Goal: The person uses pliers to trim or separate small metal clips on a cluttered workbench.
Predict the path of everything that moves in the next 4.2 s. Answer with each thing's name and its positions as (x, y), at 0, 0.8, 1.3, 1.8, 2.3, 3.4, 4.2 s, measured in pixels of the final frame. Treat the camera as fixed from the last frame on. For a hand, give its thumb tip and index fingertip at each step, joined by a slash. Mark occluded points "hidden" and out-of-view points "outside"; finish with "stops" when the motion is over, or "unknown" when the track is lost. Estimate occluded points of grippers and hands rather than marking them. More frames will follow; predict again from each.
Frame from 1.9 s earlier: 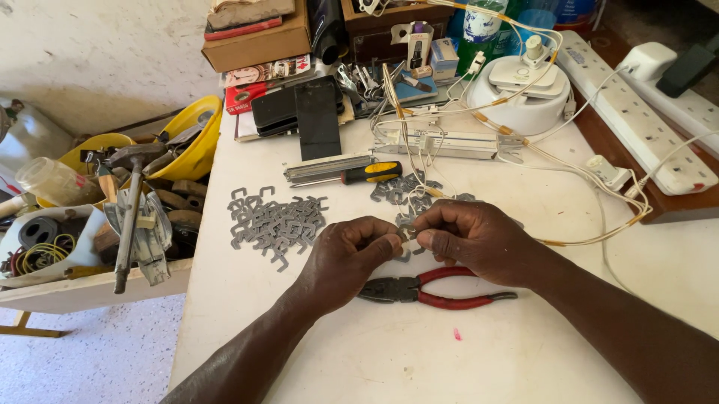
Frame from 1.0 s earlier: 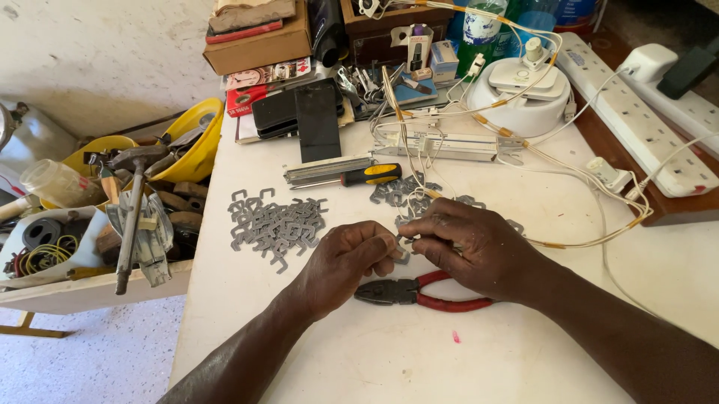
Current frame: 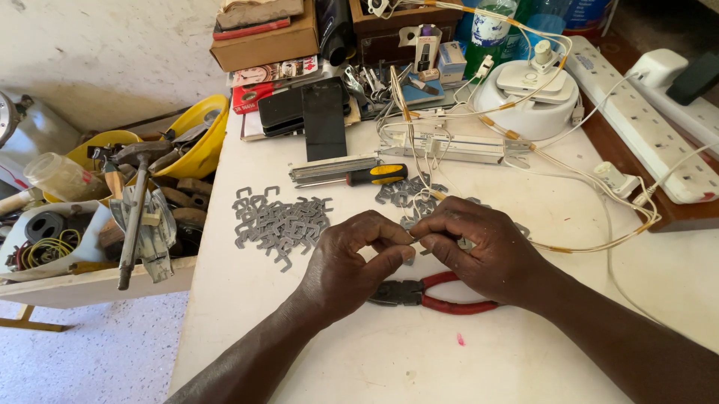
left hand: (412, 250)/(411, 243) (399, 236)/(405, 217) (399, 246)/(401, 238) (388, 243)/(408, 242) (409, 252)/(411, 251) (406, 250)/(406, 255) (407, 255)/(408, 256)
right hand: (426, 233)/(411, 233) (426, 237)/(410, 228) (428, 247)/(415, 224) (426, 248)/(413, 226) (424, 250)/(422, 243) (421, 257)/(415, 234) (425, 260)/(409, 221)

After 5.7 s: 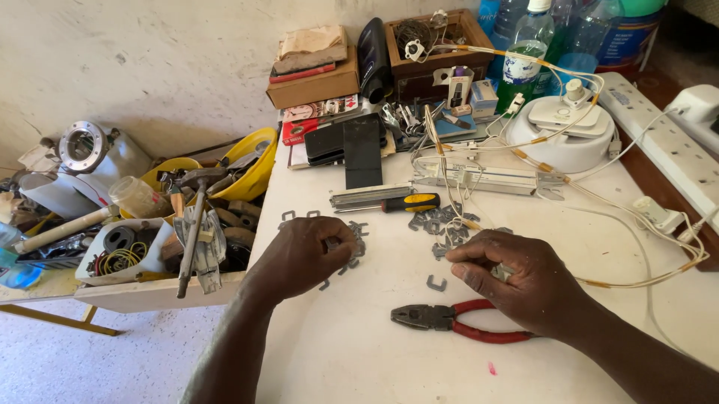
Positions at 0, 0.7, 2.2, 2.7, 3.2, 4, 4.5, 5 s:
small gray U-shaped metal clip: hidden hidden (448, 272) (445, 268) (444, 262) (441, 270) (438, 278) (405, 236)
left hand: (351, 248)/(352, 257) (352, 231)/(363, 238) (446, 274)/(448, 267) (444, 276)/(442, 260) (440, 277)/(441, 266) (440, 280)/(439, 282) (439, 280)/(422, 276) (402, 240)/(407, 232)
right hand: (459, 272)/(448, 259) (457, 270)/(446, 260) (459, 268)/(460, 286) (459, 266)/(461, 288) (455, 267)/(452, 260) (452, 279)/(434, 260) (451, 275)/(441, 264) (461, 346)/(449, 309)

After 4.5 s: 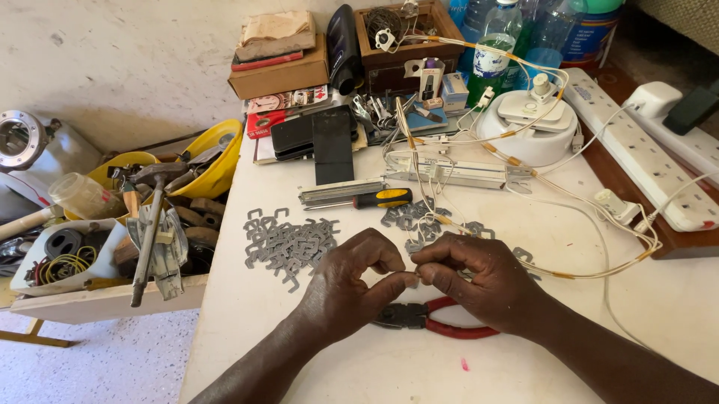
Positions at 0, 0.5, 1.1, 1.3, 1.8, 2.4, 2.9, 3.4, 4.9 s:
red-handled pliers: (427, 316) (427, 316) (431, 312) (424, 284) (415, 266) (414, 263) (416, 262) (417, 261) (418, 267)
small gray U-shaped metal clip: (412, 275) (378, 232) (375, 225) (367, 221) (356, 215) (358, 217) (361, 216) (364, 220) (345, 219)
left hand: (413, 277)/(396, 274) (375, 237)/(380, 229) (364, 230)/(373, 222) (360, 226)/(367, 218) (352, 225)/(346, 209) (347, 226)/(346, 209) (354, 229)/(356, 217) (363, 226)/(360, 229) (340, 225)/(340, 233)
right hand: (425, 272)/(415, 261) (435, 343)/(423, 305) (440, 336)/(437, 319) (419, 300)/(456, 293) (417, 294)/(413, 292) (421, 298)/(399, 278) (420, 295)/(399, 267) (414, 284)/(416, 293) (422, 288)/(416, 272)

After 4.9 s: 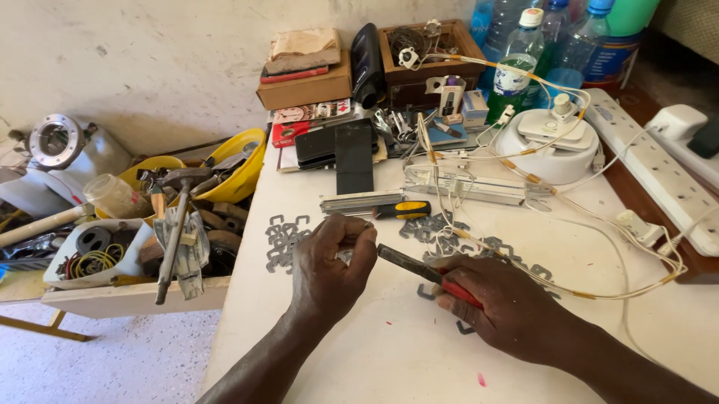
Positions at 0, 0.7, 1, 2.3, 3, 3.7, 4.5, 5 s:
red-handled pliers: (438, 278) (452, 259) (454, 259) (452, 247) (467, 233) (478, 226) (457, 244) (441, 272)
small gray U-shaped metal clip: (370, 228) (433, 280) (434, 281) hidden hidden hidden hidden hidden
left hand: (365, 234)/(364, 242) (427, 283)/(422, 300) (432, 293)/(423, 299) (350, 239)/(345, 254) (336, 242)/(309, 265) (453, 320)/(477, 309) (434, 320)/(429, 320) (386, 266)/(397, 259)
right hand: (441, 299)/(435, 283) (445, 283)/(438, 281) (446, 279)/(439, 287) (452, 270)/(453, 274) (464, 254)/(464, 261) (473, 246)/(468, 240) (454, 263)/(462, 273) (446, 295)/(449, 292)

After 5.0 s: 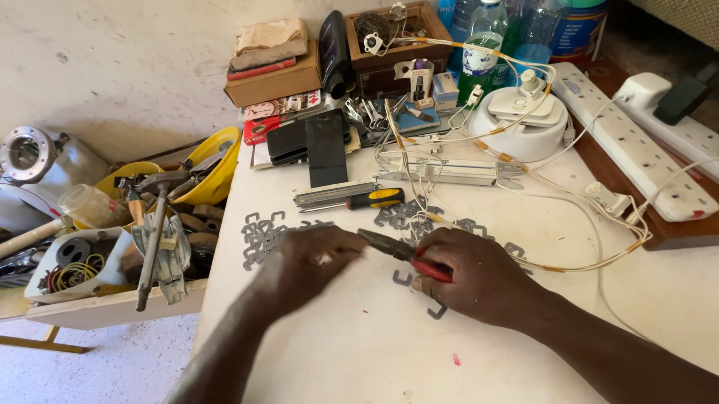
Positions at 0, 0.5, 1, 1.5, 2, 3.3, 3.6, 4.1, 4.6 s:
red-handled pliers: (413, 257) (408, 267) (406, 270) (407, 270) (413, 266) (425, 230) (426, 231) (425, 230) (431, 221)
left hand: (355, 256)/(365, 248) (305, 239)/(317, 235) (349, 150)/(315, 119) (347, 141)/(318, 114) (350, 222)/(359, 219) (400, 274)/(395, 279) (399, 267)/(395, 269) (379, 245)/(394, 229) (391, 267)/(407, 266)
right hand: (418, 280)/(422, 276) (414, 296)/(420, 280) (413, 298)/(418, 279) (413, 298)/(420, 280) (420, 288)/(424, 279) (428, 252)/(434, 250) (428, 252)/(431, 247) (427, 254)/(431, 246) (432, 244)/(440, 238)

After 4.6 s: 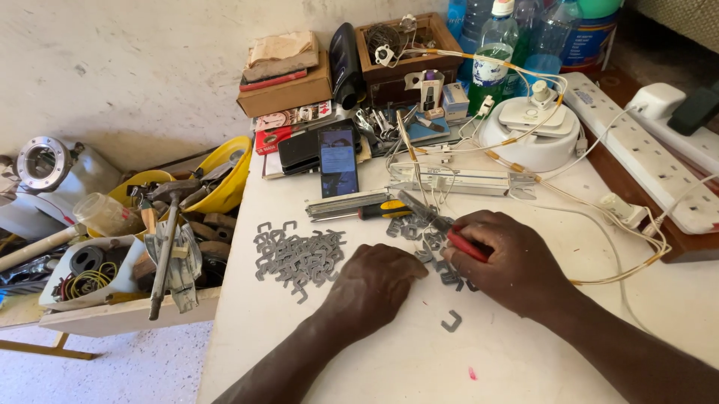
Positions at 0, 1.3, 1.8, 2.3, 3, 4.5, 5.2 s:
red-handled pliers: (446, 230) (464, 214) (468, 209) (511, 172) (483, 199) (559, 135) (576, 127)
white wires with orange tape bands: (576, 282) (597, 283) (604, 286) (620, 267) (616, 269) (564, 252) (560, 248)
left hand: (406, 276)/(422, 275) (414, 266)/(430, 221) (438, 269)/(444, 251) (449, 207)/(444, 212) (443, 225)/(438, 223) (506, 153)/(501, 155) (522, 168)/(505, 163)
right hand: (448, 254)/(455, 247) (464, 236)/(470, 236) (471, 234)/(471, 223) (502, 194)/(512, 198) (488, 222)/(489, 221) (548, 157)/(558, 161) (571, 150)/(576, 156)

